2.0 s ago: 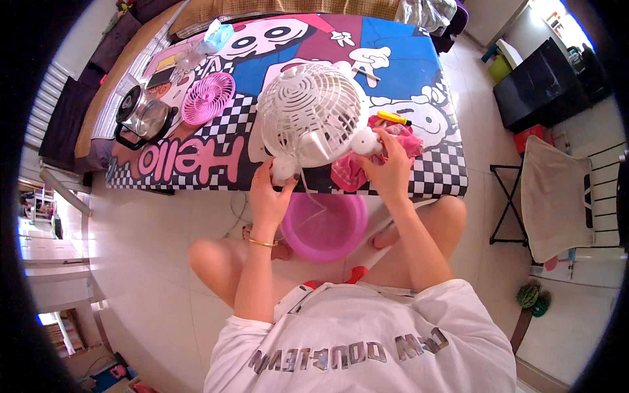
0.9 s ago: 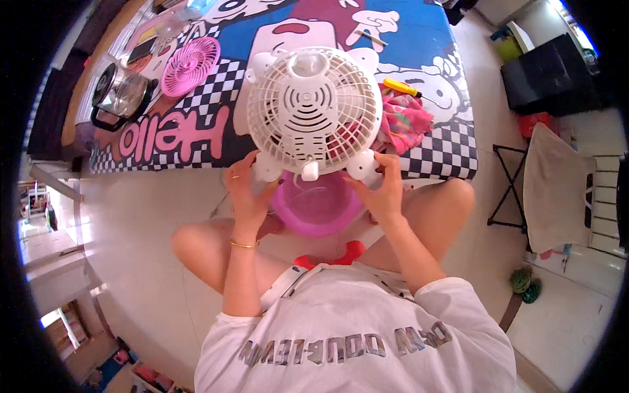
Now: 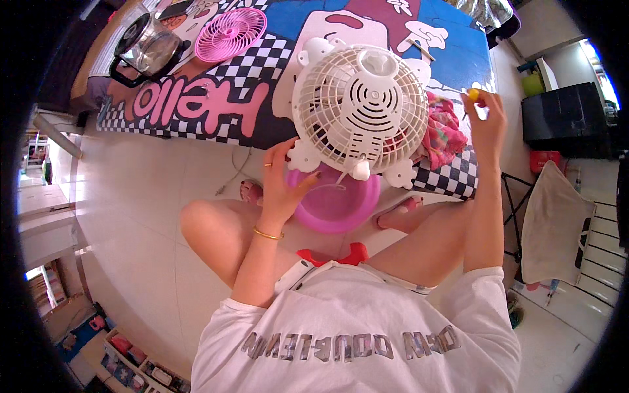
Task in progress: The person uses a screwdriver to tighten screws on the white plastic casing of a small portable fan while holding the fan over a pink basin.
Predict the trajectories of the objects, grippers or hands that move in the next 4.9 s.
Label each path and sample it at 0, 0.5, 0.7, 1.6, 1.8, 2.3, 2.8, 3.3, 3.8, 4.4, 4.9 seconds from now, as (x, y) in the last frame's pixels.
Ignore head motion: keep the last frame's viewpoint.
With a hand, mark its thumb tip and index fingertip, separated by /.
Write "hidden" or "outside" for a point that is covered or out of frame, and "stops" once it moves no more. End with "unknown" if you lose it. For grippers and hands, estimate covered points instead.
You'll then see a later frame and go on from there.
white plastic fan: (361, 110) (361, 105) (358, 101) (360, 109) (360, 109) (359, 109) (359, 107) (363, 104) (367, 95) (364, 94) (369, 96)
yellow-handled screwdriver: (475, 95) (458, 155) (420, 169) (398, 182) (387, 191) hidden hidden hidden hidden hidden hidden
left hand: (315, 171)/(298, 139) (289, 126)/(273, 97) (285, 125)/(273, 96) (365, 192)/(356, 162) (366, 193)/(356, 160) (362, 192)/(354, 160) (360, 180)/(360, 169) (354, 183)/(351, 170) (347, 177)/(336, 157) (343, 173)/(320, 149) (336, 173)/(336, 157)
right hand: (463, 95)/(473, 92) (464, 146)/(475, 140) (432, 159)/(443, 149) (392, 183)/(402, 172) (385, 193)/(397, 184) (352, 196)/(365, 187) (354, 191)/(357, 182) (354, 199)/(348, 190) (344, 180)/(333, 161) (333, 177)/(331, 165) (339, 178)/(335, 159)

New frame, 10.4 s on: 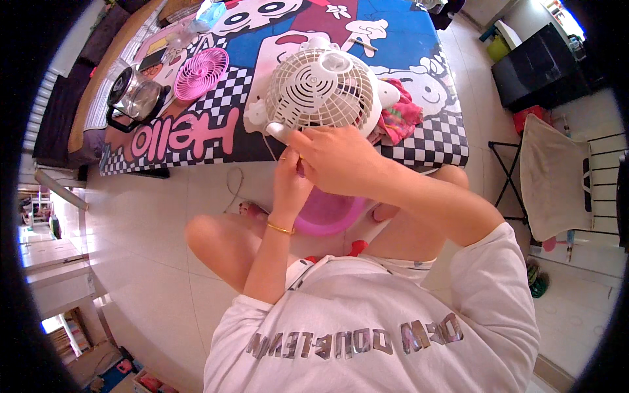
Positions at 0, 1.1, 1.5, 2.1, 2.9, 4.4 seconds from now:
white plastic fan: (321, 93) (322, 102) (322, 100) (326, 100) (328, 87) (331, 84)
yellow-handled screwdriver: hidden (385, 130) (367, 129) (360, 127) hidden hidden
left hand: (318, 162)/(310, 148) (335, 171)/(303, 151) (335, 170)/(303, 152) (336, 168)/(302, 148) (315, 149)/(297, 125) (355, 133)/(341, 127)
right hand: (310, 158)/(303, 144) (385, 133)/(394, 122) (368, 133)/(372, 118) (363, 132)/(369, 119) (349, 128)/(347, 111) (355, 137)/(354, 117)

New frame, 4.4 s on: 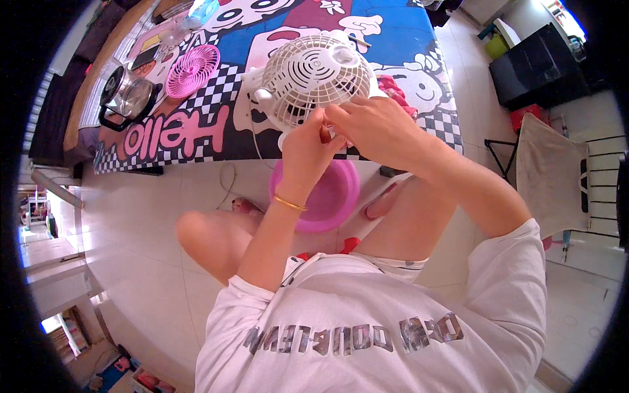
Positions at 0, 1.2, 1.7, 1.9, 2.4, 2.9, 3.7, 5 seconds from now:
yellow-handled screwdriver: hidden (336, 125) (338, 127) (339, 128) (335, 120) (338, 113) (330, 110) (393, 154)
left hand: (342, 132)/(328, 126) (344, 134)/(331, 122) (345, 134)/(335, 123) (347, 132)/(339, 124) (332, 152)/(321, 141) (331, 145)/(345, 139) (327, 124)/(352, 131) (381, 127)/(389, 122)
right hand: (342, 136)/(340, 115) (339, 124)/(338, 107) (346, 124)/(345, 108) (332, 121)/(338, 104) (329, 120)/(331, 100) (341, 117)/(342, 101) (335, 121)/(335, 105) (404, 152)/(404, 132)

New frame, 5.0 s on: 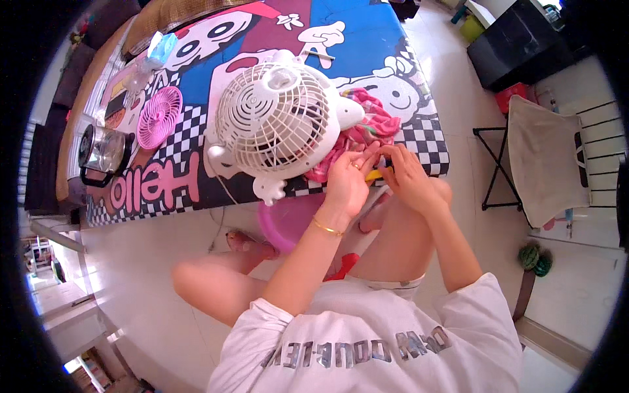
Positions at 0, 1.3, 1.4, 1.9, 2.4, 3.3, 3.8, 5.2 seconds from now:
yellow-handled screwdriver: (374, 175) (369, 125) (359, 138) (328, 168) (314, 172) (304, 174) (299, 177) (307, 164)
left hand: (357, 150)/(365, 143) (270, 186)/(277, 180) (261, 185)/(269, 178) (314, 185)/(314, 173) (319, 185)/(319, 173) (319, 182)/(318, 169) (318, 179)/(320, 169) (318, 177)/(318, 164)
right hand: (386, 170)/(383, 150) (371, 116)/(374, 112) (358, 137)/(363, 126) (325, 174)/(332, 155) (311, 179)/(322, 164) (309, 170)/(309, 157) (307, 181)/(296, 173) (300, 161)/(301, 144)

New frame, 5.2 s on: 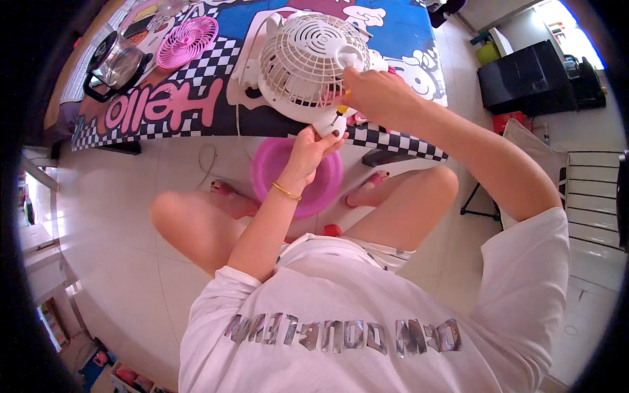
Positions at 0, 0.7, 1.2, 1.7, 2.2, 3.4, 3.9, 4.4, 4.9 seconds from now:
left hand: (338, 130)/(338, 120) (338, 130)/(336, 123) (345, 118)/(340, 117) (343, 121)/(337, 115) (337, 118)/(331, 108) (334, 118)/(342, 106) (343, 120)/(343, 100) (339, 118)/(337, 101) (343, 115)/(336, 93)
right hand: (338, 103)/(341, 90) (349, 118)/(339, 106) (341, 118)/(336, 102) (339, 105)/(351, 96) (341, 106)/(346, 93) (344, 113)/(347, 95) (345, 109)/(346, 91) (346, 118)/(347, 97) (339, 106)/(340, 89)

